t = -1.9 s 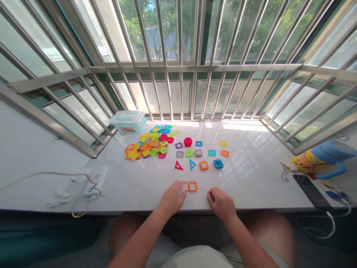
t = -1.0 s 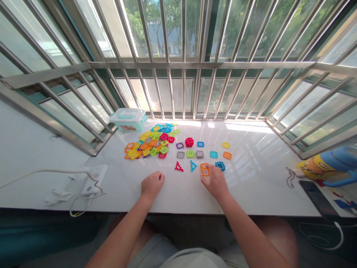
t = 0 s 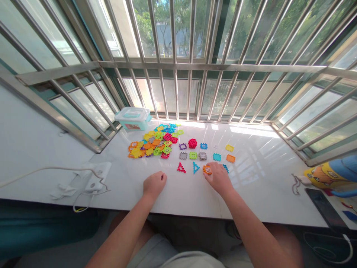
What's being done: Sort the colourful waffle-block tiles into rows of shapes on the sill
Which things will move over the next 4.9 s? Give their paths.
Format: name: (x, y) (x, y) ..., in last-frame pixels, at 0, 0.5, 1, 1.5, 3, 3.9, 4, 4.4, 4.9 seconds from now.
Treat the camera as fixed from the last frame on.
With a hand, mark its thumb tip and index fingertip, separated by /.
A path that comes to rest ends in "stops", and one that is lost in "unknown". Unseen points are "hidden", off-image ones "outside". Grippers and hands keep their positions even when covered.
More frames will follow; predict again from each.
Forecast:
yellow square waffle tile: hidden hidden hidden hidden (175, 187) (177, 186) (189, 175) (232, 147) (229, 147)
left hand: (163, 175)/(162, 180) (163, 175)/(162, 180) (164, 181)/(163, 186) (159, 214)/(157, 223) (174, 194)/(173, 187) (156, 168)/(154, 174) stops
right hand: (206, 172)/(207, 166) (207, 206)/(210, 213) (209, 206)/(210, 212) (208, 207)/(210, 213) (208, 205)/(210, 211) (179, 192)/(179, 179) (190, 180)/(192, 169) (230, 147)/(235, 146) (228, 149)/(231, 145)

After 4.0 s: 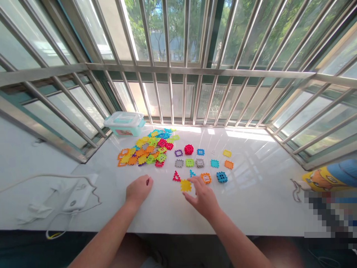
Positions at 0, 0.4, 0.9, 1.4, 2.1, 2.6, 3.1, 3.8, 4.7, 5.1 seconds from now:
yellow square waffle tile: (186, 186) (230, 153) (227, 153) (225, 153) stops
lime green square waffle tile: (161, 158) (161, 158) (161, 158) (161, 158) (161, 158) (161, 158) (161, 158) (173, 158) (189, 162) (190, 161)
right hand: (187, 192)/(189, 180) (228, 153)/(233, 151) (226, 155)/(229, 151) (227, 157)/(227, 151) (226, 156)/(225, 151) (220, 147)/(221, 142) (164, 162)/(167, 157) (173, 163)/(174, 154) (193, 166)/(190, 157) (193, 165)/(190, 157)

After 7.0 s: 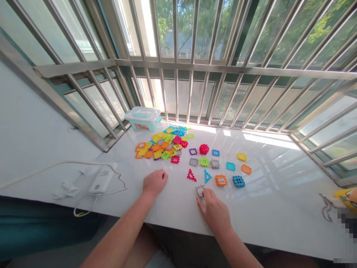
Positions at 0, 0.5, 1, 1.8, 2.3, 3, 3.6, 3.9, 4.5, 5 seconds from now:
grey square waffle tile: (200, 191) (202, 195) (203, 196) (215, 162) stops
red square waffle tile: (175, 159) (175, 159) (175, 159) (175, 159) (175, 159) (175, 159) (172, 164) (173, 173) (173, 179) (172, 187)
right hand: (200, 198)/(203, 196) (205, 204)/(203, 195) (208, 203)/(205, 196) (219, 166)/(218, 160) (219, 166)/(219, 161) (184, 177)/(183, 169) (171, 181)/(168, 169) (169, 190)/(170, 177) (171, 194)/(170, 184) (173, 193)/(174, 189)

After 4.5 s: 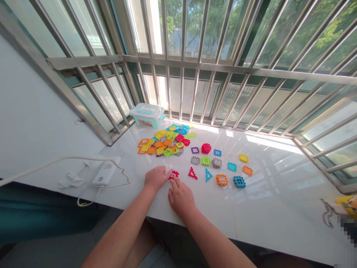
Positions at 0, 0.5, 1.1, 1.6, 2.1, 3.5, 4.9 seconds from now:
red square waffle tile: (174, 176) (173, 183) (176, 187) stops
left hand: (171, 170)/(164, 176) (166, 170)/(164, 174) (164, 163)/(164, 167) stops
right hand: (172, 190)/(171, 180) (174, 189)/(175, 185) (174, 194)/(177, 185) (176, 194)/(178, 186) (176, 194)/(178, 188) stops

